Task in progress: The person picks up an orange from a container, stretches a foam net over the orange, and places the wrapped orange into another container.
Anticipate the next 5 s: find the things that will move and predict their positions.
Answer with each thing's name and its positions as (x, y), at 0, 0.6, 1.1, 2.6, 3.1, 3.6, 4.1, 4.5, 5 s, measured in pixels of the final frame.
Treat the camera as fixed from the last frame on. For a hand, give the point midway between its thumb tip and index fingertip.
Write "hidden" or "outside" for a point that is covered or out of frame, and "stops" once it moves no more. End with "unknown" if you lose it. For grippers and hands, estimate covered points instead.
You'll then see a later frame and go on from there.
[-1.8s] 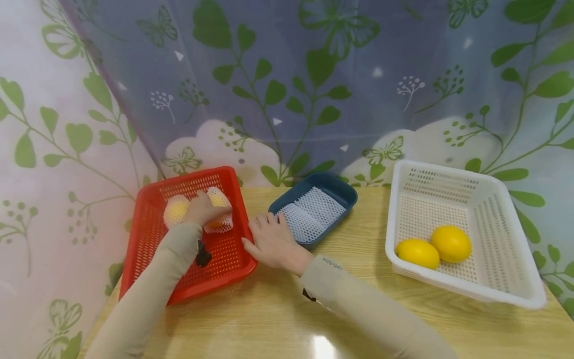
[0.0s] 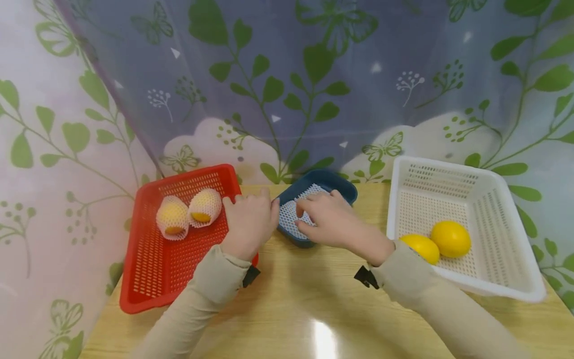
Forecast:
yellow orange: (421, 249) (421, 249) (421, 249) (412, 245) (411, 243) (417, 236) (419, 225) (406, 223) (372, 240)
left hand: (271, 201) (331, 200) (367, 213) (391, 236) (388, 237) (391, 235) (377, 252) (361, 269) (341, 283)
right hand: (299, 219) (349, 198) (391, 219) (407, 240) (405, 239) (410, 231) (412, 219) (398, 217) (367, 232)

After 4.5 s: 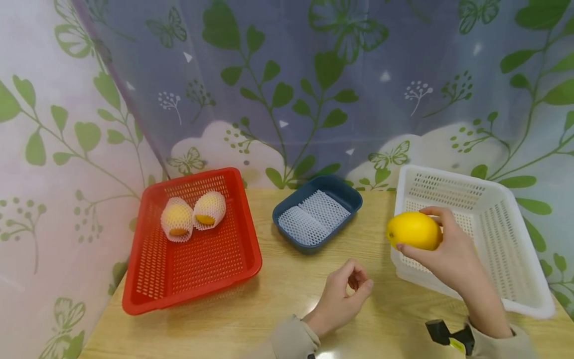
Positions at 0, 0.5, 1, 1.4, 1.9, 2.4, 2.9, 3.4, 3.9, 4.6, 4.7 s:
yellow orange: (413, 231) (379, 248) (350, 270) (335, 289) (332, 296) stops
left hand: (366, 276) (346, 290) (337, 291) (336, 289) stops
right hand: (405, 225) (373, 240) (345, 262) (333, 278) (333, 284) (335, 282) (334, 284) (339, 279) (341, 271) (326, 234) (322, 229)

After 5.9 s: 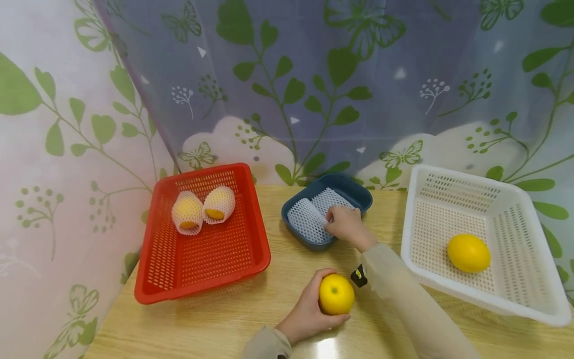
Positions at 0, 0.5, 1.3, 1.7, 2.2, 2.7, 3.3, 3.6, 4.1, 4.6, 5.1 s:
white foam net sleeve: (309, 220) (314, 213) (318, 213) (322, 217) (330, 232) (349, 259) (351, 280) (346, 280) (335, 287) (343, 285) (348, 292)
left hand: (340, 287) (340, 286) (341, 287) (334, 277) (311, 260) (312, 249) (325, 256) (323, 259) (317, 256) (320, 260) (317, 264)
right hand: (326, 222) (330, 215) (336, 223) (341, 231) (344, 241) (347, 251) (344, 254) (341, 255) (346, 244) (356, 253) (358, 263)

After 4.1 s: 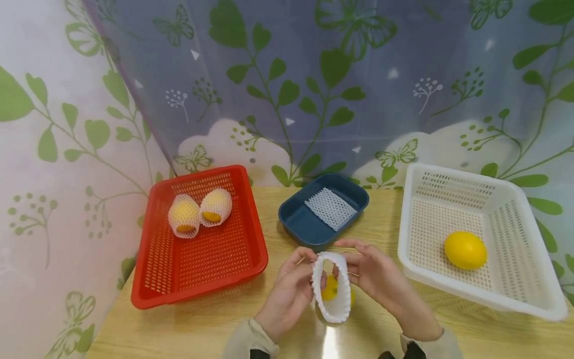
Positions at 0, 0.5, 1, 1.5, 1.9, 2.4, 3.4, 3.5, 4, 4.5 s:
white foam net sleeve: (332, 287) (340, 284) (346, 292) (341, 298) (338, 297) (338, 298) (339, 297) (339, 296) (338, 296) (331, 292)
left hand: (313, 257) (317, 260) (314, 265) (314, 272) (314, 274) (315, 274) (333, 283) (336, 288) (337, 289) (332, 285)
right hand: (342, 244) (353, 252) (355, 262) (348, 271) (346, 272) (347, 271) (348, 272) (347, 274) (346, 272) (337, 269)

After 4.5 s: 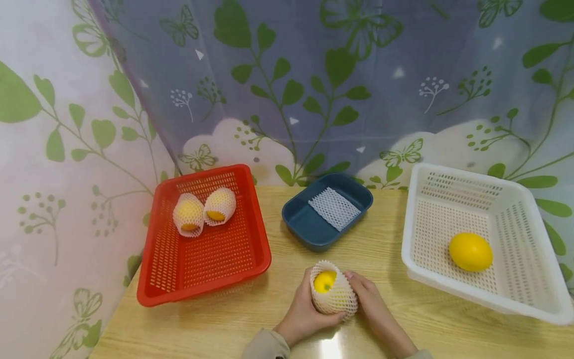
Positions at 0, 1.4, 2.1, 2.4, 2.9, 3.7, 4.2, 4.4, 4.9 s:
yellow orange: (330, 289) (328, 286) (328, 288) (328, 288) (329, 288) (329, 284) (332, 280) (334, 279) (339, 276)
white foam net sleeve: (334, 292) (331, 288) (330, 288) (330, 288) (331, 288) (331, 286) (335, 283) (336, 283) (341, 279)
left hand: (335, 286) (331, 284) (329, 284) (329, 284) (330, 283) (330, 278) (327, 272) stops
right hand: (340, 269) (340, 271) (342, 275) (341, 276) (341, 275) (342, 274) (349, 270) (350, 269) (354, 270)

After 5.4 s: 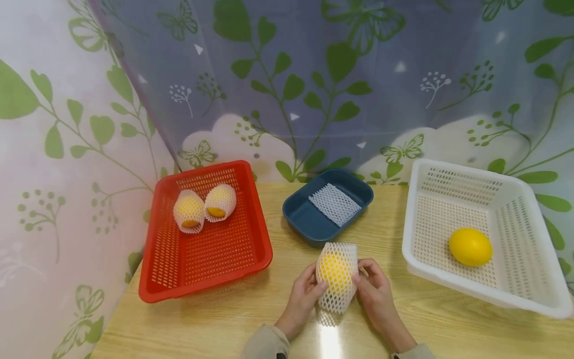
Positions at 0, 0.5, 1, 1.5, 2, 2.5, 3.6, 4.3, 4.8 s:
yellow orange: (335, 272) (315, 273) (289, 272) (239, 253) (203, 240) (178, 232) (196, 243) (192, 243) (194, 234)
white foam net sleeve: (337, 276) (319, 276) (293, 277) (244, 257) (208, 243) (183, 236) (197, 248) (195, 248) (198, 234)
left hand: (325, 266) (321, 263) (295, 259) (249, 243) (214, 232) (190, 228) (198, 237) (191, 236) (215, 228)
right hand: (351, 266) (337, 265) (320, 241) (279, 223) (258, 225) (264, 222) (264, 225) (265, 224) (280, 219)

